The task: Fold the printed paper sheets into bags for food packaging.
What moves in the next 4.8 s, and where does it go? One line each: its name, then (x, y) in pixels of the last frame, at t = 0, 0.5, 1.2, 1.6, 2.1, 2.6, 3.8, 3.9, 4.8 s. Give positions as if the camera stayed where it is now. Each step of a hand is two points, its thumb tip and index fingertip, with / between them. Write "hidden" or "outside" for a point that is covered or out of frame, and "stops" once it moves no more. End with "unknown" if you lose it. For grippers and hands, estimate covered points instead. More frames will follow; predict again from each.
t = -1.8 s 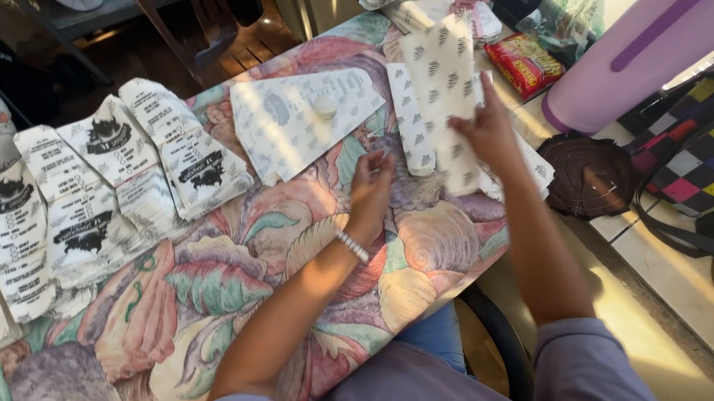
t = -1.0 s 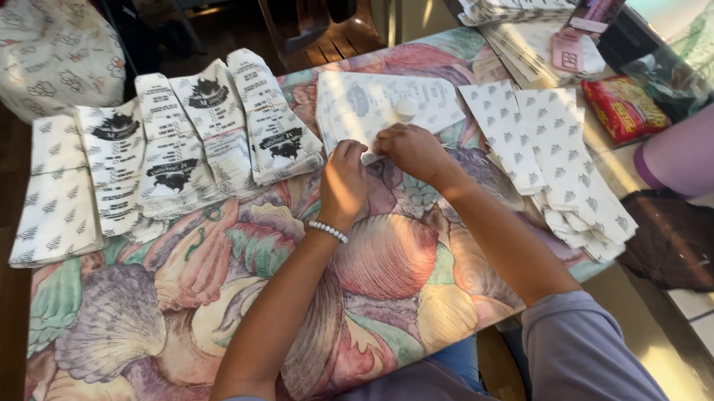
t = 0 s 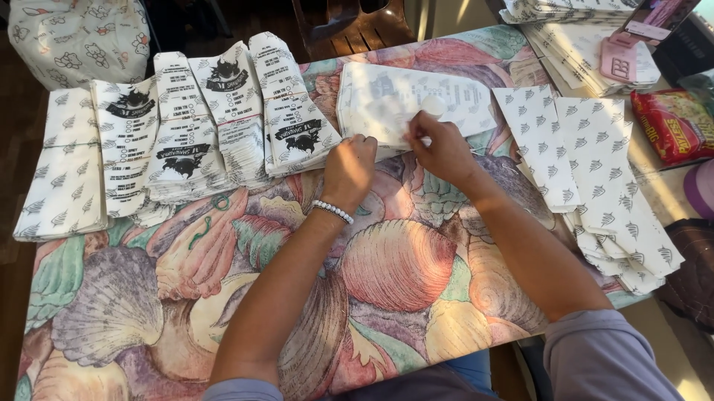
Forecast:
printed white paper sheet: (407, 106) (403, 98) (389, 179) (352, 205) (338, 189) (345, 195) (351, 192) (352, 202) (354, 192)
small white round cap: (431, 115) (431, 115) (412, 119) (421, 124) stops
left hand: (366, 153)/(367, 161) (373, 133)/(366, 129) (342, 179)/(350, 193) (288, 197)/(298, 185) (281, 197)/(285, 184) (281, 199)/(284, 185) (277, 202)/(284, 192) (277, 203)/(284, 197) (278, 205)/(280, 196)
right hand: (408, 139)/(412, 136) (402, 127)/(400, 122) (413, 128)/(418, 107) (421, 171)/(438, 107) (416, 173)/(428, 121) (419, 172)/(442, 118) (419, 176)/(444, 123) (417, 177)/(440, 124) (420, 177)/(438, 128)

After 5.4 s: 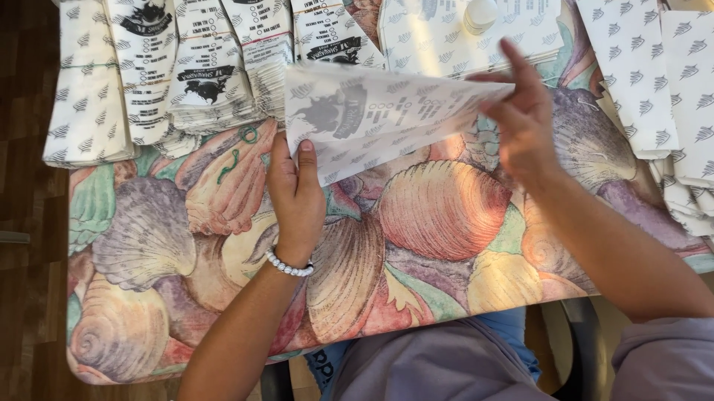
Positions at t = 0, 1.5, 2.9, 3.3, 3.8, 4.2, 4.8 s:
printed white paper sheet: (382, 115) (439, 228) (438, 237) (441, 240) (444, 247) (452, 243) (450, 245)
left hand: (305, 142)/(307, 124) (370, 172)/(374, 167) (368, 183)/(372, 185) (365, 184)/(371, 185) (370, 200)/(374, 205) (383, 219)/(394, 183) (379, 221)/(400, 179)
right hand: (481, 103)/(505, 40) (429, 169)/(433, 166) (436, 182)/(407, 177) (439, 186)/(402, 180) (433, 189)/(404, 189) (474, 180)/(467, 181) (511, 183)/(476, 181)

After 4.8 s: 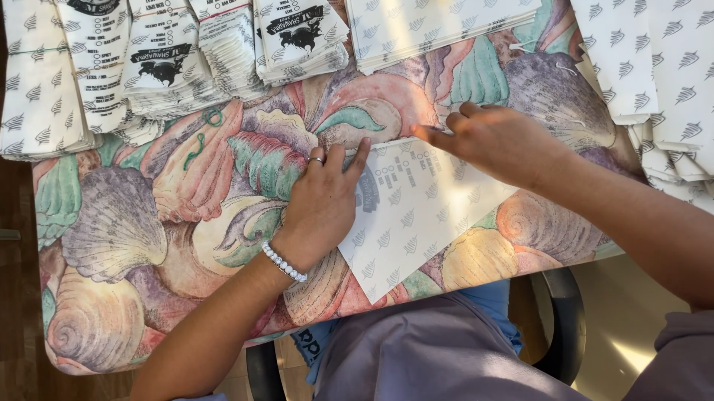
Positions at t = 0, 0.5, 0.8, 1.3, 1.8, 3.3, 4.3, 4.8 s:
printed white paper sheet: (415, 208) (415, 206) (410, 208) (412, 208) (421, 210) (430, 226) (464, 151) (440, 82)
left hand: (343, 187)/(362, 143) (348, 189)/(370, 151) (359, 179)/(381, 143) (367, 187)/(367, 150) (386, 185)/(397, 156) (386, 192)/(393, 159) (441, 116)/(429, 110) (384, 113)/(385, 94)
right hand: (475, 142)/(440, 141) (477, 148)/(434, 142) (470, 150)/(425, 148) (485, 144)/(474, 150) (494, 137)/(496, 138) (419, 174)/(415, 176) (541, 111)/(615, 40) (484, 126)/(525, 54)

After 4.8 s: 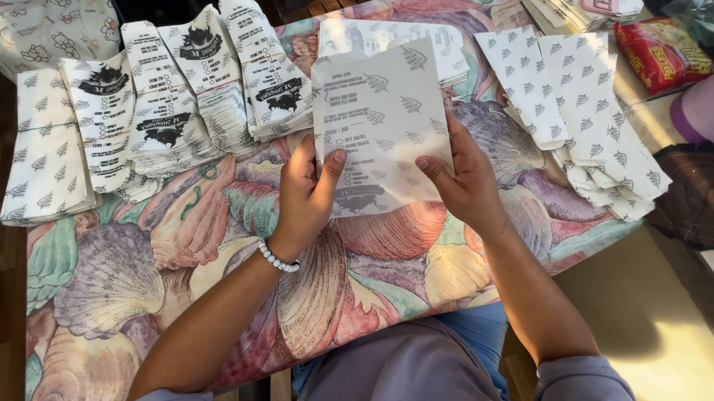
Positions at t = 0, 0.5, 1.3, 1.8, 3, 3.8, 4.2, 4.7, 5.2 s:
printed white paper sheet: (382, 128) (438, 211) (420, 187) (438, 207) (431, 211) (434, 212) (428, 217) (422, 216) (421, 217)
left hand: (341, 153)/(341, 140) (281, 160)/(327, 162) (335, 192)/(342, 191) (357, 250)/(373, 236) (362, 251)/(367, 242) (353, 255)/(371, 244) (347, 260)/(372, 249) (348, 264)/(376, 245) (357, 259)/(372, 251)
right hand: (422, 158)/(441, 104) (449, 167)/(414, 147) (386, 258)/(378, 242) (394, 269)/(386, 251) (446, 237)/(434, 235) (483, 231)/(469, 230) (451, 243)/(457, 237) (484, 235)/(469, 232) (474, 234)/(468, 240)

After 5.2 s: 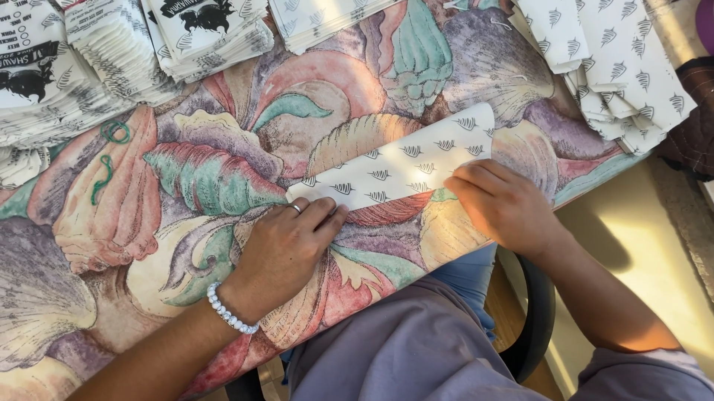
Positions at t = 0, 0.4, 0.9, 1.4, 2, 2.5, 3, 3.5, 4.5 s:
printed white paper sheet: (399, 167) (398, 163) (397, 167) (401, 168) (400, 169) (402, 168) (398, 167) (393, 170) (384, 169)
left hand: (325, 227)/(343, 214) (325, 223)/(341, 216) (319, 223)/(334, 212) (315, 222)/(328, 214) (317, 222)/(330, 215) (318, 223)/(331, 212) (315, 234)/(345, 193) (318, 230)/(345, 192) (329, 214)/(349, 218)
right hand: (462, 184)/(455, 190) (432, 197)/(421, 197) (443, 189)/(437, 189) (462, 187)/(455, 190) (467, 183)/(460, 190) (470, 184)/(463, 188) (372, 183)/(361, 174) (386, 164)/(382, 160) (450, 190)/(443, 188)

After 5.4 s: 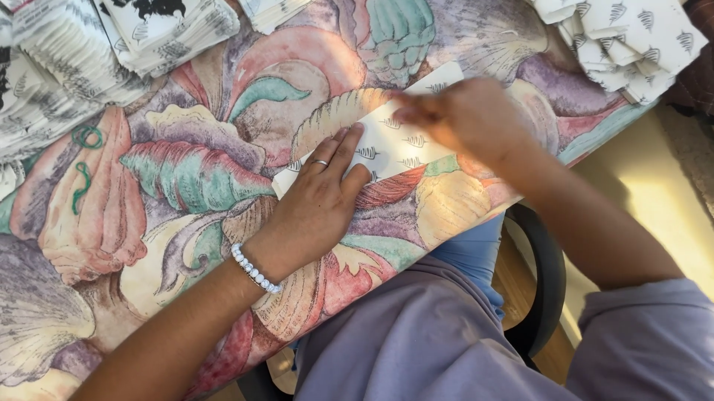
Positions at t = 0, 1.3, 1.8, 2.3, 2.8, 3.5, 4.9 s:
printed white paper sheet: (385, 139) (402, 144) (418, 126) outside outside stops
left hand: (339, 185)/(356, 187) (336, 210)/(397, 184) (385, 130)/(376, 113) outside (333, 17)/outside (288, 1)/outside outside
right hand: (402, 118)/(397, 97) (494, 106)/(433, 89) (503, 76)/(467, 54) outside (392, 7)/outside outside outside

